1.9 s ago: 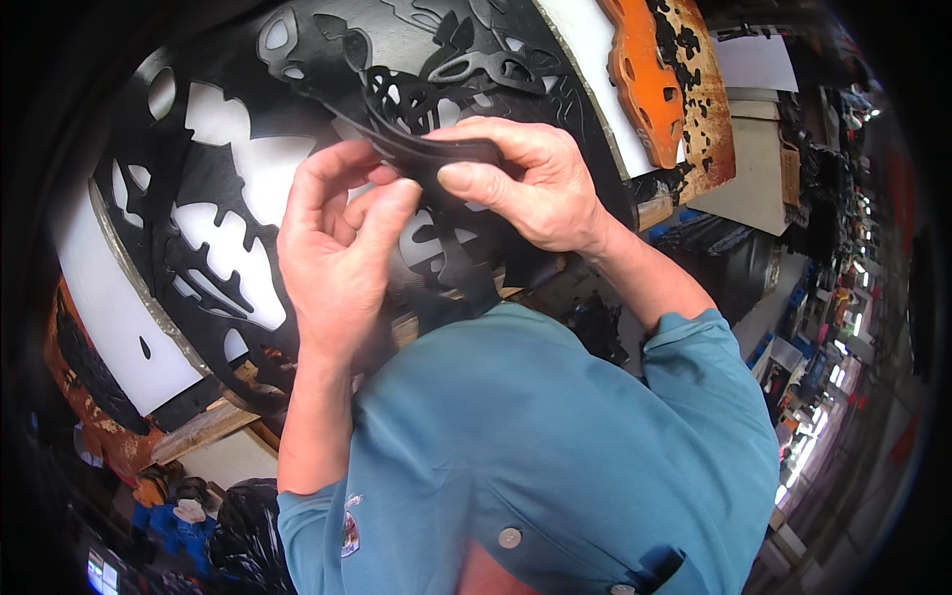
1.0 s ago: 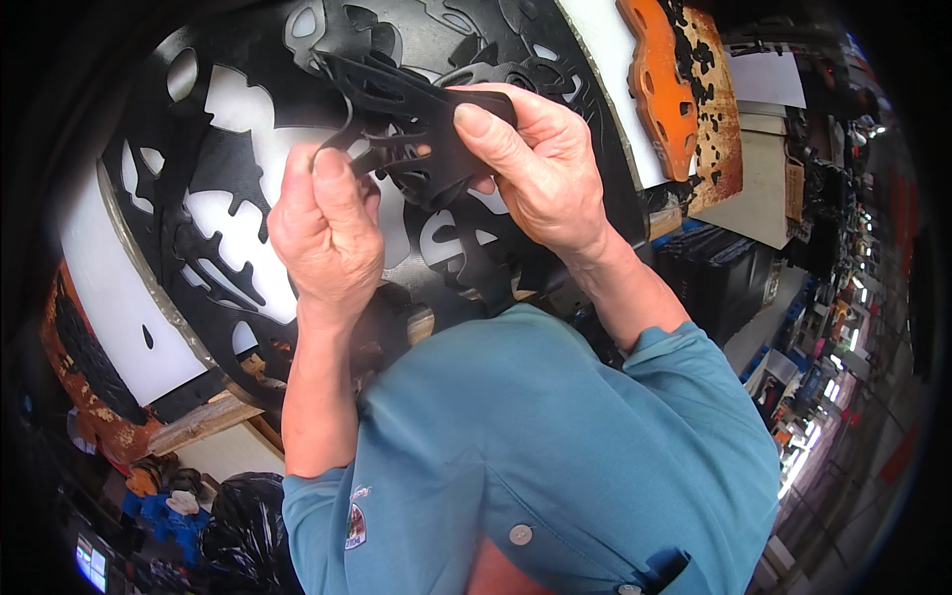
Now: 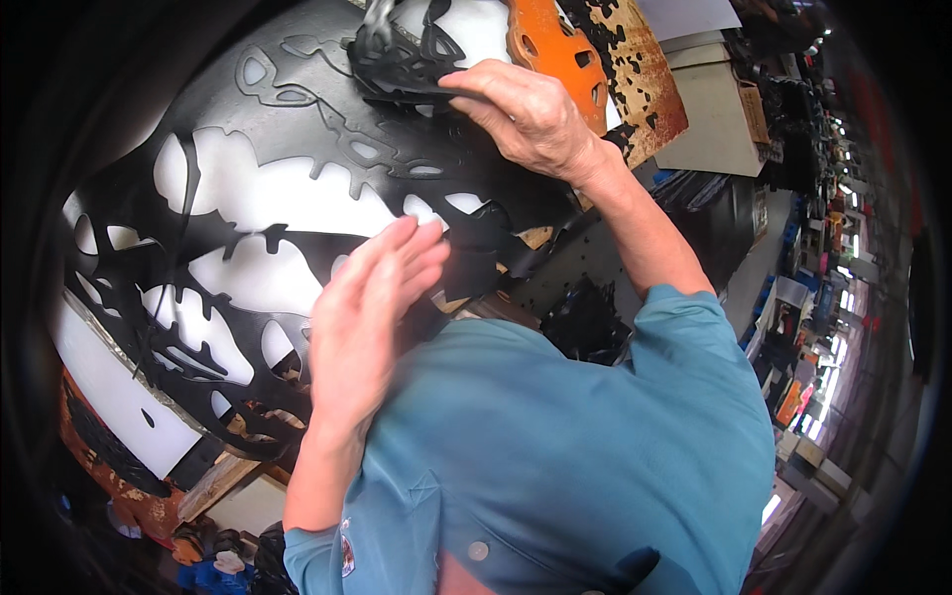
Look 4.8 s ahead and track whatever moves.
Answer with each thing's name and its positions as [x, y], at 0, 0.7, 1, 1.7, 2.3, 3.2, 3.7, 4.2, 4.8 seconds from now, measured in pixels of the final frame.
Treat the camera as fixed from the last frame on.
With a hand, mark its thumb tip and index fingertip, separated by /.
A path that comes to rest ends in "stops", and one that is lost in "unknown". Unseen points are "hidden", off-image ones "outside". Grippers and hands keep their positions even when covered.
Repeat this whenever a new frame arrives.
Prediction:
bunch of black rubber cutouts: [405, 67] [438, 84] [439, 82] [443, 92] [400, 108] outside [255, 276] [221, 519] hidden
black rubber sheet full of holes: [283, 245] [283, 245] [283, 245] [283, 245] [283, 245] [283, 245] [283, 245] [262, 248] [270, 225]
left hand: [387, 248]/[411, 220] [398, 182]/[427, 202] [409, 162]/[424, 203] [436, 168]/[409, 179] [326, 129]/[368, 144] [215, 243]/[267, 226] [269, 352]/[299, 327] [216, 563]/[225, 536] unknown
right hand: [454, 109]/[446, 82] [469, 146]/[460, 121] [474, 171]/[462, 137] [443, 93]/[445, 127] [422, 77]/[400, 128] unknown

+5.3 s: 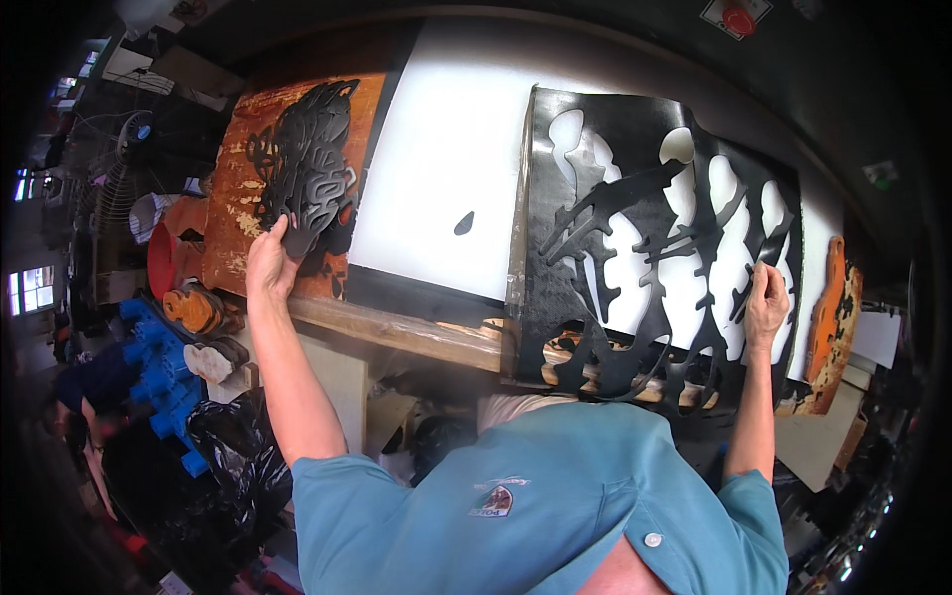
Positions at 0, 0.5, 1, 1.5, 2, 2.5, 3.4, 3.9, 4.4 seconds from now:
bunch of black rubber cutouts: [309, 167] [335, 176] [335, 176] [335, 176] [335, 176] hidden hidden hidden hidden
black rubber sheet full of holes: [662, 245] [637, 255] [625, 249] [614, 280] [611, 347] [658, 390] [611, 561] [592, 538] [577, 525]
left hand: [278, 215]/[293, 215] [447, 196]/[432, 167] [490, 204]/[453, 174] [532, 241]/[524, 242] [644, 336]/[634, 344] [762, 444]/[752, 441] [720, 587]/[717, 588] [677, 565]/[672, 559] [681, 477]/[674, 470]
right hand: [758, 266]/[753, 267] [748, 264]/[742, 269] [762, 338]/[773, 331] [749, 418]/[747, 401] [681, 476]/[672, 470] [690, 541]/[692, 532] outside outside [581, 540]/[573, 536]

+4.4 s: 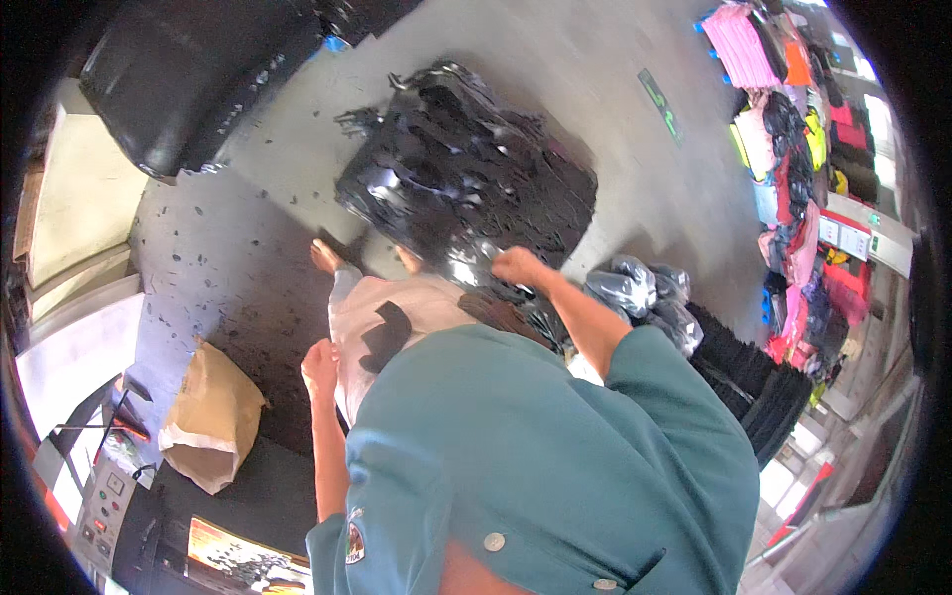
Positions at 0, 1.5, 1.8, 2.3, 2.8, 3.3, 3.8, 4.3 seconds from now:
glossy black rubber sheet: hidden [154, 40] [147, 42] [143, 40] [175, 49] [151, 64] hidden [52, 230]
left hand: [325, 343]/[332, 344] [150, 86]/[124, 98] [150, 83]/[124, 95] [155, 85]/[127, 97] [162, 93]/[145, 107] [126, 102]/[117, 114] [88, 193]/[95, 188] [144, 306]/[146, 302]
right hand: [494, 272]/[500, 275] [170, 1]/outside [149, 10]/outside unknown

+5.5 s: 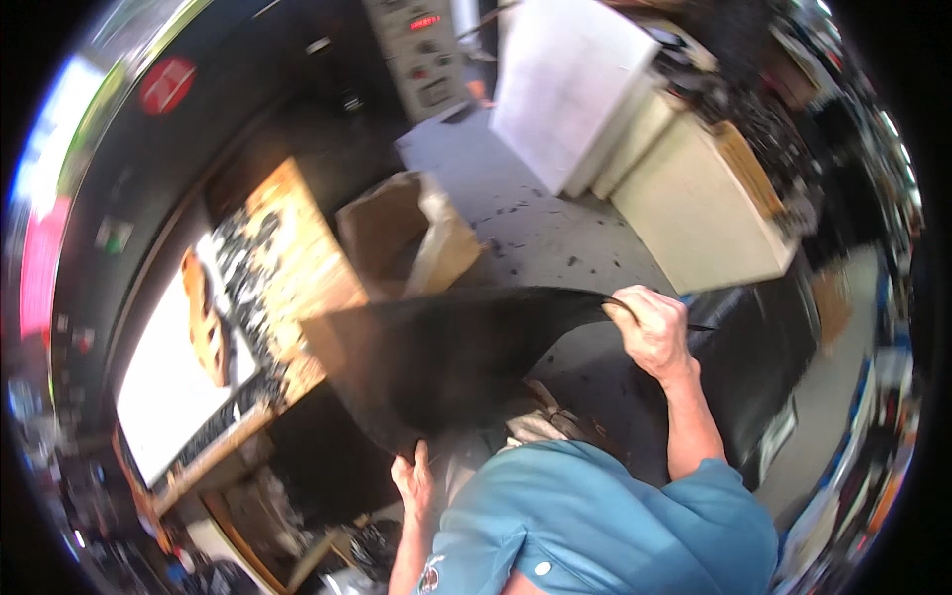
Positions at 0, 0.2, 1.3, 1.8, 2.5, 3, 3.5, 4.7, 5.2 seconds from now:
glossy black rubber sheet: [439, 357] [434, 316] [202, 415] [198, 403] [188, 388] [186, 386] [186, 384] [189, 376] [189, 376]
orange cutting die: [204, 320] [204, 320] [204, 320] [204, 320] [204, 320] [204, 320] [204, 320] [226, 299] [194, 348]
left hand: [420, 443]/[421, 445] [397, 442]/[403, 446] [199, 514]/[204, 509] [171, 491]/[176, 486] [136, 392]/[138, 392] [135, 386]/[137, 386] [140, 388]/[132, 384] [197, 410]/[184, 388] [161, 419]/[150, 414]
right hand: [611, 307]/[621, 305] [582, 267]/[588, 262] [264, 388]/[273, 367] [236, 396]/[244, 399] [197, 286]/[223, 260] [193, 261]/[195, 246] [199, 278]/[201, 265] [224, 357]/[227, 301] [194, 403]/[183, 362]

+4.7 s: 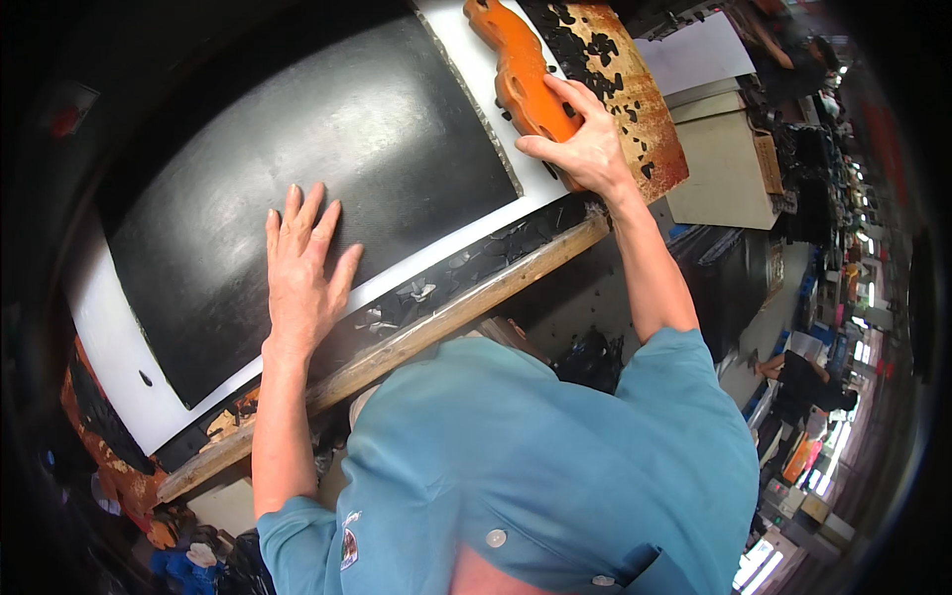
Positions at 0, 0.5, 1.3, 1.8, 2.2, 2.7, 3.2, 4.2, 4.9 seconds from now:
glossy black rubber sheet: [305, 201] [305, 201] [305, 201] [295, 182] [299, 182] [296, 198] [329, 146] [341, 192] [340, 178]
orange cutting die: [525, 77] [357, 137] [368, 156] [368, 156] [368, 156] [368, 156] [368, 156] [368, 156] [460, 86]
left hand: [349, 251]/[336, 205] [182, 307]/[153, 304] [150, 301]/[129, 303] [131, 295]/[120, 304] [134, 292]/[121, 299] [127, 299]/[117, 309] [170, 212]/[150, 219] [156, 242]/[140, 236] [181, 276]/[170, 274]
right hand: [521, 147]/[544, 81] [382, 229]/[384, 143] [525, 108]/[531, 96] [483, 133]/[491, 125] [506, 131]/[518, 113] [440, 123]/[457, 135] [483, 87]/[500, 107] [522, 71]/[538, 74] [474, 165]/[480, 85]

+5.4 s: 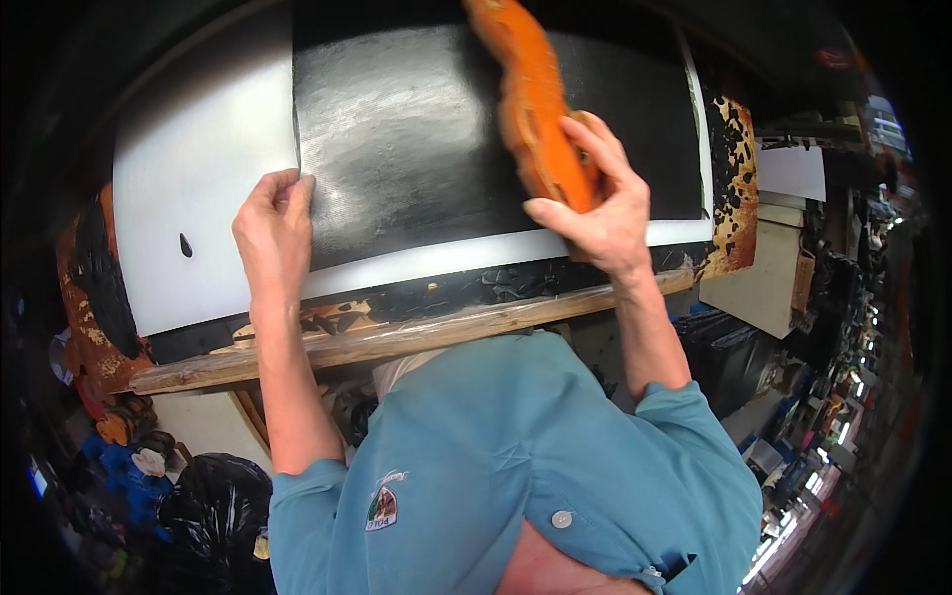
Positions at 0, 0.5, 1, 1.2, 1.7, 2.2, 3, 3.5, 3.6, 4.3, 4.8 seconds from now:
orange cutting die: [538, 112] [366, 110] [365, 114] [358, 167] [358, 167] [358, 167] [358, 167] [366, 119] [369, 110] [439, 82] [436, 81]
single black rubber cutout: hidden hidden hidden hidden hidden hidden hidden hidden hidden [414, 93] [404, 131]
left hand: [303, 176]/[294, 178] [314, 193]/[308, 184] [302, 194]/[300, 187] [355, 283]/[353, 282] [372, 292]/[366, 294] [373, 281]/[360, 290] [395, 290]/[383, 305] [329, 208]/[322, 177] [334, 201]/[326, 166] [443, 157]/[432, 143] [388, 181]/[380, 208]
right hand: [533, 207]/[563, 127] [347, 194]/[364, 119] [348, 201]/[372, 119] [414, 227]/[435, 154] [764, 138]/[746, 134] [594, 244]/[598, 247] [620, 233]/[614, 230] [348, 191]/[377, 92] [352, 192]/[379, 100] [441, 114]/[437, 66] [454, 110]/[437, 66]

